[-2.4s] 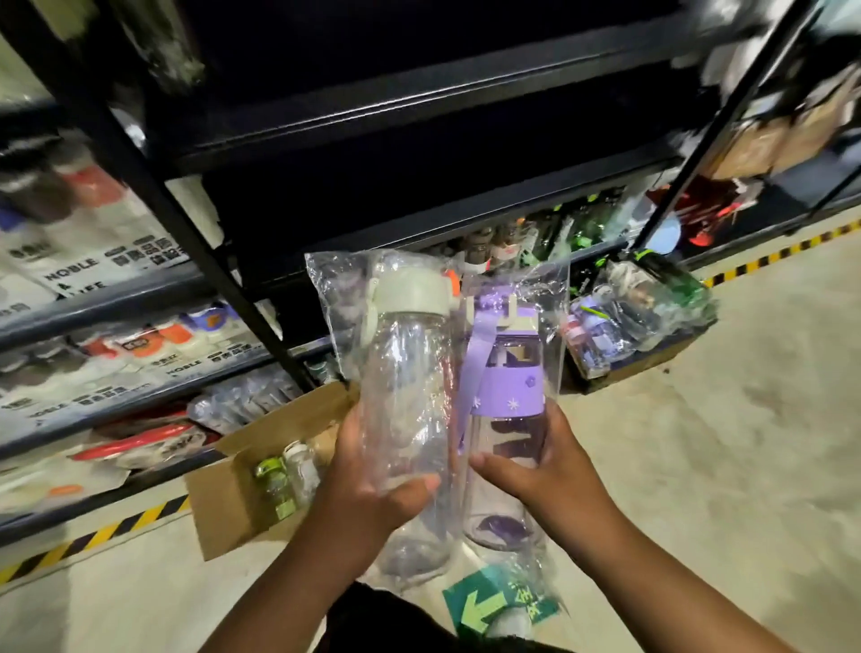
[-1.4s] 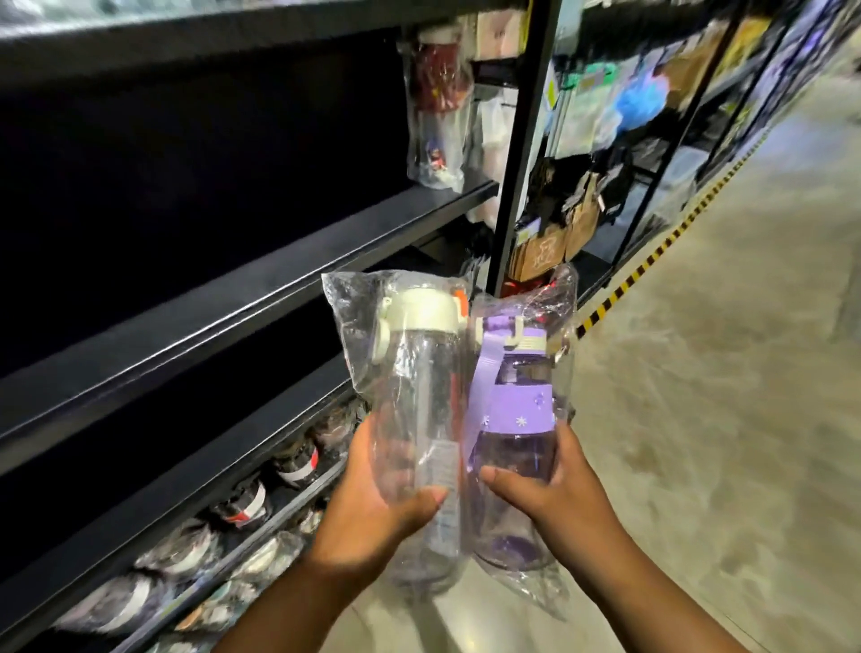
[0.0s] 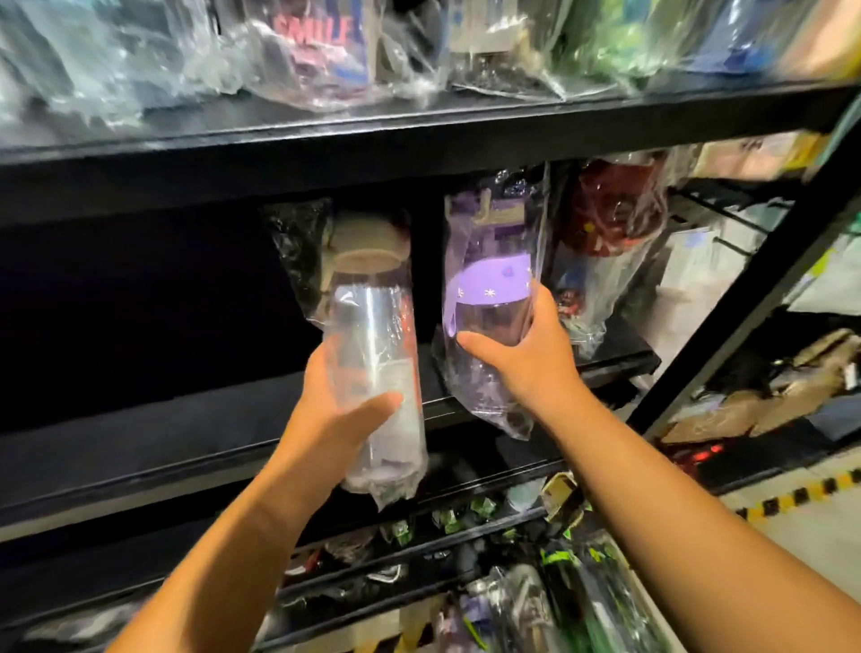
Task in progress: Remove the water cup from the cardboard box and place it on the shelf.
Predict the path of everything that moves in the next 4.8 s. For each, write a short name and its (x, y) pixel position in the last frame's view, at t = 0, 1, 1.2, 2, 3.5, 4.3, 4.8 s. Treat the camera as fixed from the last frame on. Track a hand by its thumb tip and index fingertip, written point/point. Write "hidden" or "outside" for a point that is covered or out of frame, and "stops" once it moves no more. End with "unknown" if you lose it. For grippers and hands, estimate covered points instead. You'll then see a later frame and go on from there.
clear bottle with cream lid and orange button: (374, 357) (385, 341) (393, 318) (385, 281) (417, 270) (398, 260) (398, 260)
purple bottle with strap: (491, 303) (506, 265) (506, 265) (506, 265) (506, 265) (506, 265) hidden
left hand: (399, 401)/(367, 332) (430, 365)/(384, 322) (434, 341)/(393, 324) (428, 355)/(378, 334) (453, 350)/(405, 342) (422, 486)/(358, 440) outside
right hand: (461, 337)/(505, 280) (488, 375)/(533, 326) (494, 383)/(514, 360) (496, 387)/(505, 375) (498, 387)/(505, 377) (471, 494)/(470, 448) outside

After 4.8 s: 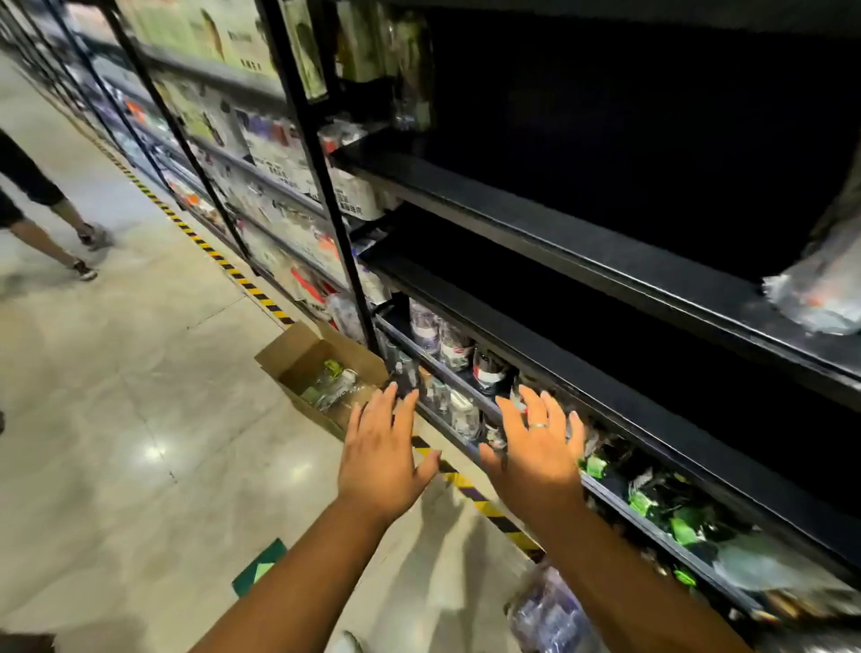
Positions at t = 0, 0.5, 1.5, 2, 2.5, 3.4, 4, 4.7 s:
bottle with pale green lid and pink loop: hidden hidden (367, 415) (367, 415) (368, 416) (310, 377) (275, 308) (252, 226)
clear bottle with white lid: (336, 389) (336, 389) (336, 389) (336, 389) (336, 389) (336, 392) (290, 318) (271, 248)
left hand: (437, 450)/(411, 392) (204, 432)/(185, 387) (239, 308)/(244, 297) (291, 356)/(304, 346) (310, 390)/(321, 382) (309, 380)/(310, 370) (266, 313)/(282, 305) (237, 241)/(272, 202)
right hand: (483, 445)/(504, 418) (255, 437)/(283, 401) (281, 314)/(297, 308) (314, 383)/(335, 385) (353, 414)/(378, 419) (322, 394)/(339, 398) (279, 324)/(291, 322) (244, 251)/(291, 247)

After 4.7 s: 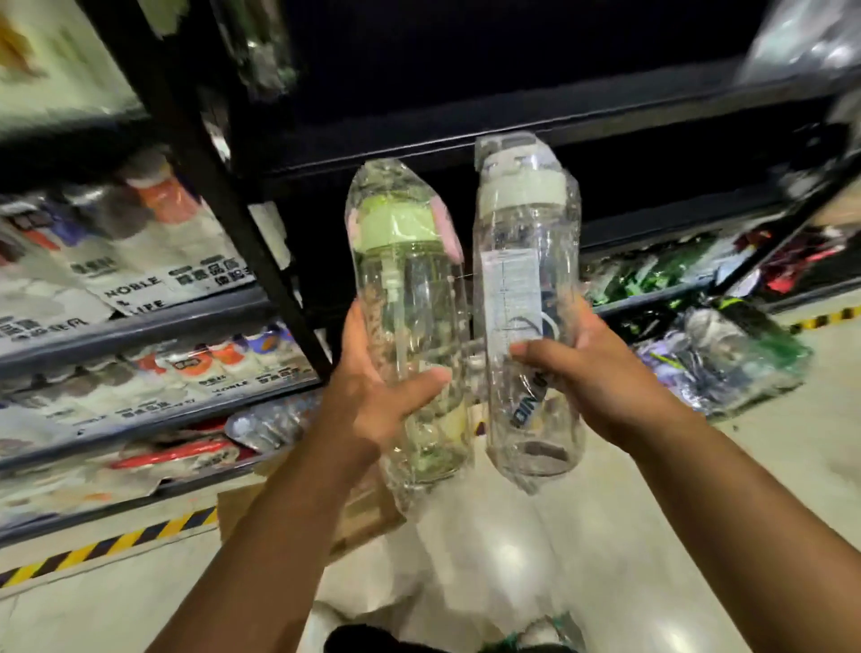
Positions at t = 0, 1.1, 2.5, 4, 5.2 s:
bottle with pale green lid and pink loop: (410, 337) (688, 24) (698, 1) (647, 0) hidden
clear bottle with white lid: (529, 316) outside outside outside hidden
left hand: (463, 365)/(379, 280) (727, 23)/outside outside (674, 63)/(629, 59) (462, 544)/(381, 535)
right hand: (514, 357)/(522, 297) (793, 20)/outside (715, 41)/(739, 21) (717, 51)/(741, 19) (514, 475)/(476, 426)

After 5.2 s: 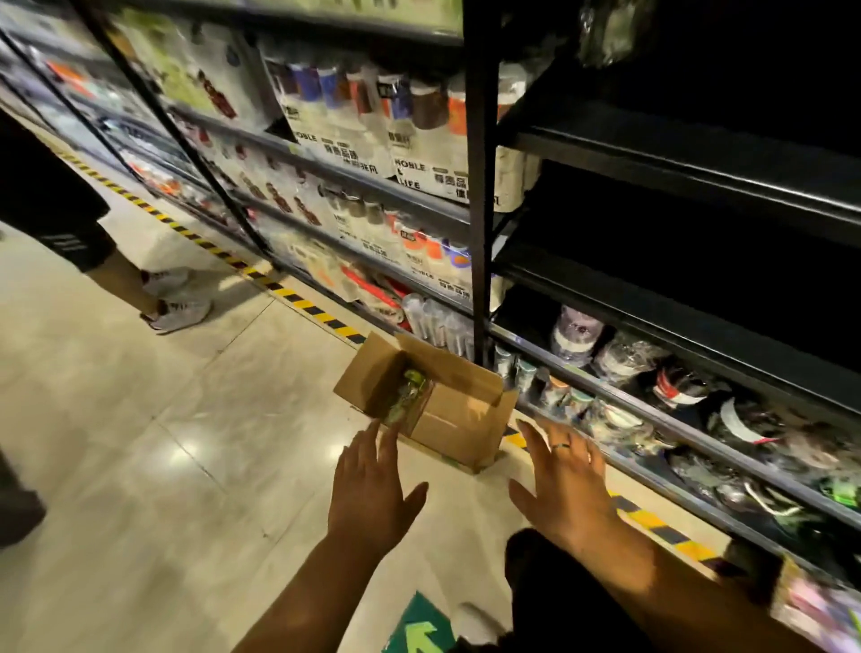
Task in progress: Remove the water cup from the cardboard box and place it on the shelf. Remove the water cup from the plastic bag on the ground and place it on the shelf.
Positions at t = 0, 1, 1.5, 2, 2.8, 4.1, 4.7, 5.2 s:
lime green bottle: (402, 400) (402, 400) (411, 395) (398, 379) (559, 560) outside outside outside
left hand: (428, 483)/(393, 424) (402, 404)/(390, 392) (412, 412)/(395, 394) (402, 390)/(401, 385) (569, 625)/(581, 553) outside outside outside
right hand: (505, 489)/(519, 433) (423, 415)/(433, 395) (436, 426)/(451, 407) (437, 399)/(463, 390) outside outside outside outside

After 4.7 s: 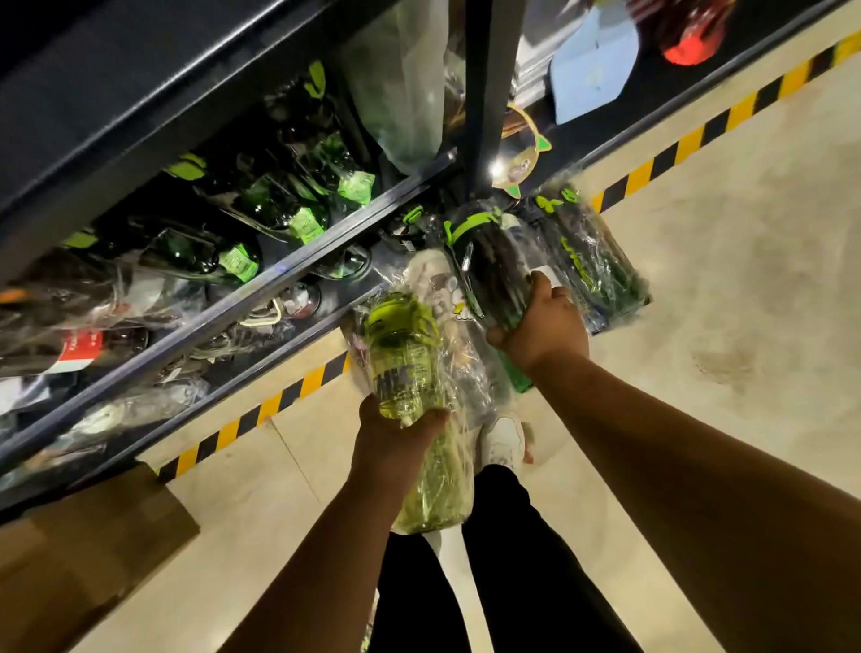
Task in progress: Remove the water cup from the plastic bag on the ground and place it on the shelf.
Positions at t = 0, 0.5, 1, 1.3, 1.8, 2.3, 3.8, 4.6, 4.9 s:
lime green bottle: (417, 408) (400, 408) (148, 607) hidden hidden hidden hidden hidden hidden
dark bottle with green base: (498, 289) (518, 314) (309, 600) hidden hidden hidden hidden hidden hidden
left hand: (439, 412)/(398, 398) (443, 404)/(394, 387) (244, 576)/(200, 498) unknown
right hand: (488, 332)/(533, 282) (517, 332)/(562, 290) outside/(387, 465) unknown

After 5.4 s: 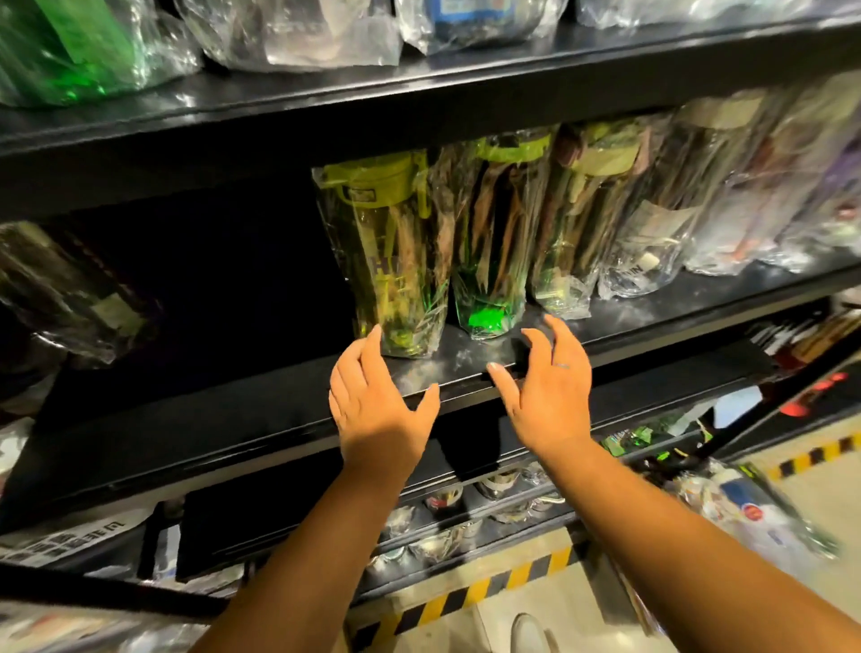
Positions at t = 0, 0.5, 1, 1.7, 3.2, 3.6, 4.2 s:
clear cartoon bottle with beige lid: (706, 509) (706, 509) (706, 509) (706, 509) (705, 531) (708, 533) (770, 502)
blue-trimmed bottle with red round label: (760, 518) (760, 518) (760, 518) (760, 518) (753, 514) (760, 512) outside
left hand: (437, 380)/(375, 335) (611, 596)/(594, 510) (834, 629)/(784, 554) (722, 534)/(694, 497) (731, 509)/(696, 499) (734, 511)/(698, 497) (821, 477)/(746, 450)
right hand: (498, 360)/(528, 341) (689, 598)/(723, 569) outside (740, 557)/(776, 533) (766, 543)/(790, 518) (773, 542)/(795, 513) outside

